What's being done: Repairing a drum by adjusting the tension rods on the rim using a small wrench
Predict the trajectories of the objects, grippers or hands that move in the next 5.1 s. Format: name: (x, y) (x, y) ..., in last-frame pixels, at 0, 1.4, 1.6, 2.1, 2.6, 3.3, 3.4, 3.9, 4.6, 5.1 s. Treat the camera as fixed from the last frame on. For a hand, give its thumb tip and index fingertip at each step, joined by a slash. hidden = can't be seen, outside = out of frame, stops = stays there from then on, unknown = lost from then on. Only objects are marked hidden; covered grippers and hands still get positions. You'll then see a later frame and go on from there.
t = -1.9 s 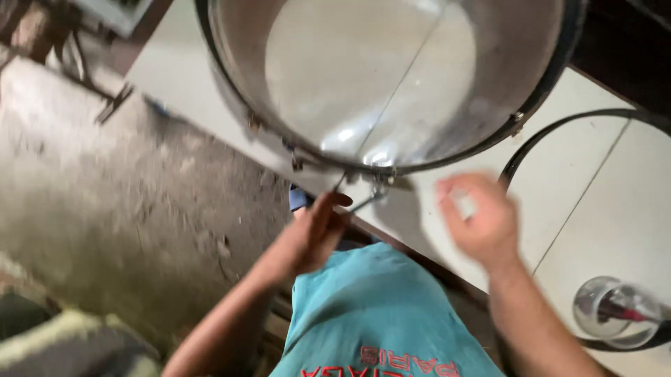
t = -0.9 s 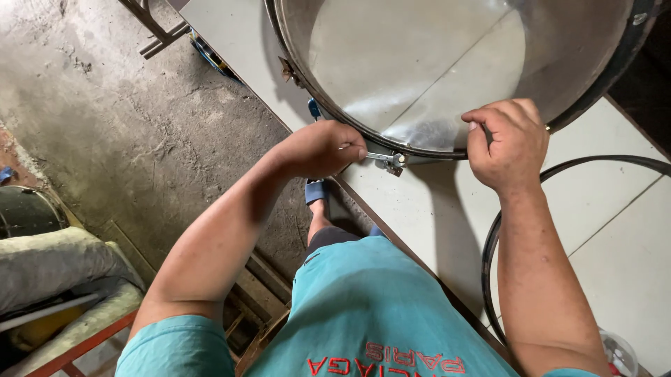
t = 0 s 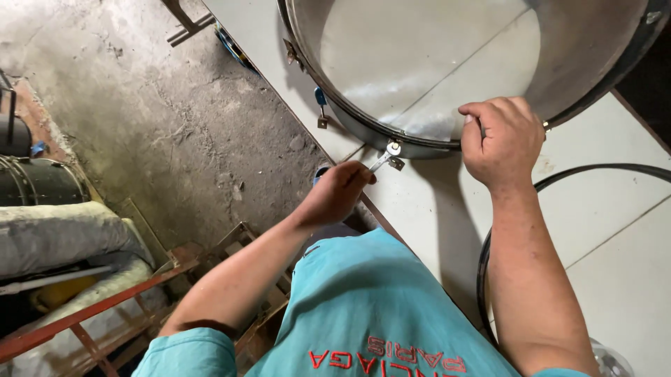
small silver wrench: (376, 165) (365, 163) (361, 156) (364, 153) (370, 163) (399, 187) (379, 177) (369, 159) (369, 149) (366, 145)
left hand: (368, 174)/(376, 181) (352, 172)/(364, 158) (347, 160)/(362, 150) (350, 158)/(369, 151) (360, 170)/(378, 161) (389, 206)/(401, 194) (371, 198)/(376, 179) (352, 170)/(366, 159) (351, 155)/(369, 144) (333, 153)/(365, 137)

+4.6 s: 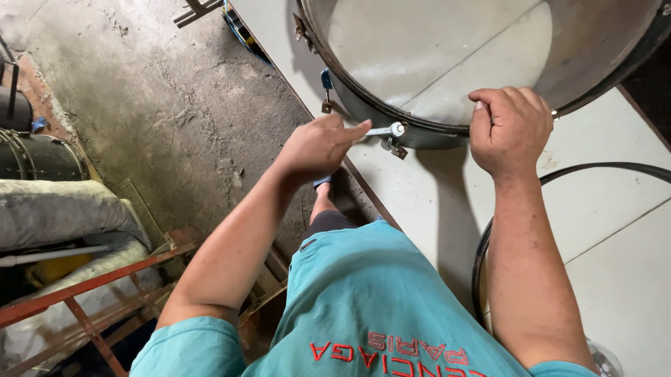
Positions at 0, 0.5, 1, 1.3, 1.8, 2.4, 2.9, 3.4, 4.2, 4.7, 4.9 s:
small silver wrench: (371, 132) (369, 128) (374, 138) (398, 148) (368, 167) (372, 122) (375, 128) (426, 170) (373, 127) (400, 151) (436, 152)
left hand: (353, 137)/(372, 126) (335, 134)/(368, 119) (348, 154)/(372, 133) (393, 185)/(391, 151) (349, 173)/(355, 183) (363, 117)/(359, 122) (373, 125)/(369, 137) (416, 188)/(427, 181) (364, 126)/(363, 133) (396, 177)/(408, 174) (445, 145)/(457, 153)

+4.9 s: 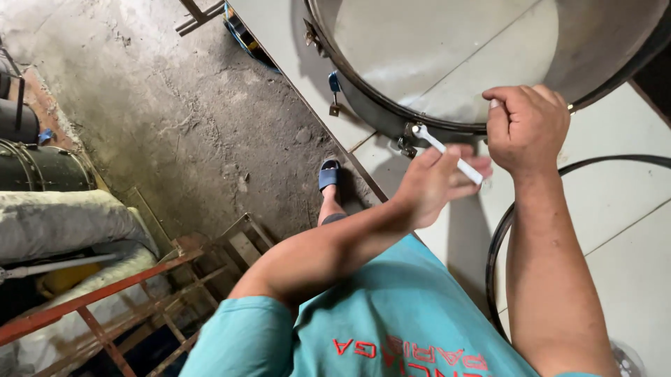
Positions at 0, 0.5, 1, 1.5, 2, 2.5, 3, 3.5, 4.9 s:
small silver wrench: (449, 154) (382, 142) (388, 129) (386, 129) (391, 145) (450, 174) (386, 133) (394, 130) (387, 135)
left hand: (458, 147)/(469, 154) (376, 150)/(380, 151) (382, 128)/(383, 133) (378, 120)/(382, 128) (387, 150)/(389, 149) (458, 169)/(468, 172) (374, 135)/(379, 142) (387, 131)/(390, 135) (376, 136)/(390, 130)

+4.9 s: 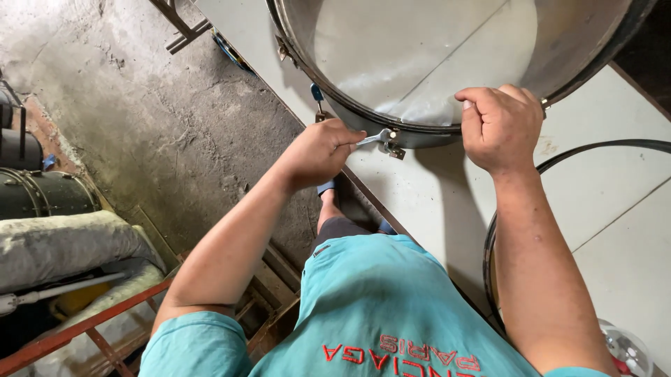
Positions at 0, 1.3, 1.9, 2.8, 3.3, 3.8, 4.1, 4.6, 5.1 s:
small silver wrench: (364, 141) (436, 154) (361, 137) (377, 146) (428, 160) (391, 200) (412, 193) (378, 156) (372, 135)
left hand: (353, 144)/(367, 136) (430, 152)/(436, 145) (358, 135)/(359, 135) (369, 150)/(375, 146) (421, 146)/(417, 153) (389, 198)/(379, 196) (406, 212)/(403, 193) (352, 126)/(396, 110) (356, 105)/(396, 112)
right hand: (472, 103)/(460, 101) (477, 101)/(464, 97) (470, 103)/(463, 99) (474, 104)/(461, 99) (477, 101)/(463, 98) (422, 193)/(414, 176) (426, 212)/(410, 205) (364, 180)/(383, 161) (346, 148)/(373, 136)

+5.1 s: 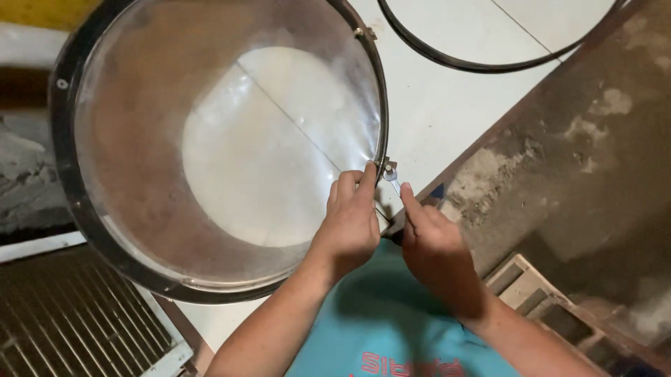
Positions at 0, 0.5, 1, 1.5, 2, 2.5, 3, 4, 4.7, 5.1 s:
small silver wrench: (397, 188) (401, 189) (401, 148) (409, 181) (411, 168) (414, 179) (408, 174) (406, 176) (420, 159) (409, 167)
left hand: (368, 205)/(371, 165) (366, 204)/(372, 163) (368, 205)/(371, 169) (367, 204)/(370, 166) (368, 203)/(372, 167) (367, 206)/(372, 167) (370, 212)/(361, 173) (408, 197)/(408, 193) (405, 205)/(390, 176) (384, 243)/(379, 216)
right hand: (411, 215)/(400, 187) (409, 208)/(398, 178) (406, 138)/(400, 146) (422, 192)/(411, 178) (433, 170)/(413, 162) (391, 178)/(391, 159) (391, 165)/(391, 164) (396, 161)/(397, 162) (396, 178)/(406, 160) (388, 170)/(398, 162)

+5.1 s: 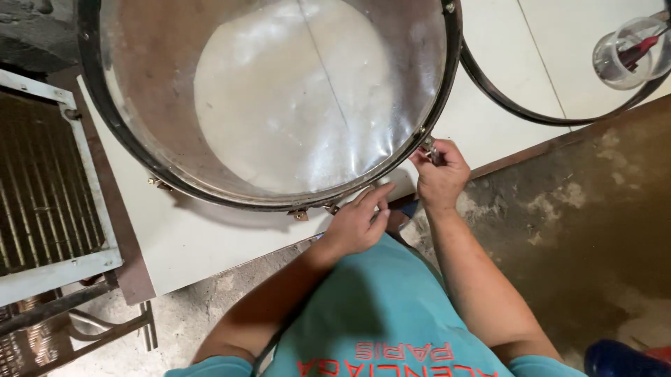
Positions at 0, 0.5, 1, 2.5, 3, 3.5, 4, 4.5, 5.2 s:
small silver wrench: (433, 155) (429, 152) (433, 155) (435, 148) (444, 154) (449, 114) (417, 124) hidden hidden
left hand: (387, 212)/(395, 185) (366, 222)/(377, 195) (365, 247)/(393, 225) (321, 198)/(325, 197) (324, 207)/(329, 197) (366, 206)/(361, 197) (340, 197)/(359, 184) (345, 190)/(355, 183) (351, 195)/(356, 194)
right hand: (411, 150)/(425, 146) (411, 144)/(424, 141) (414, 144)/(417, 149) (415, 144)/(423, 140) (434, 162)/(447, 149) (519, 105)/(485, 108) (475, 109)/(469, 122) (462, 135)/(457, 150) (435, 160)/(427, 152)

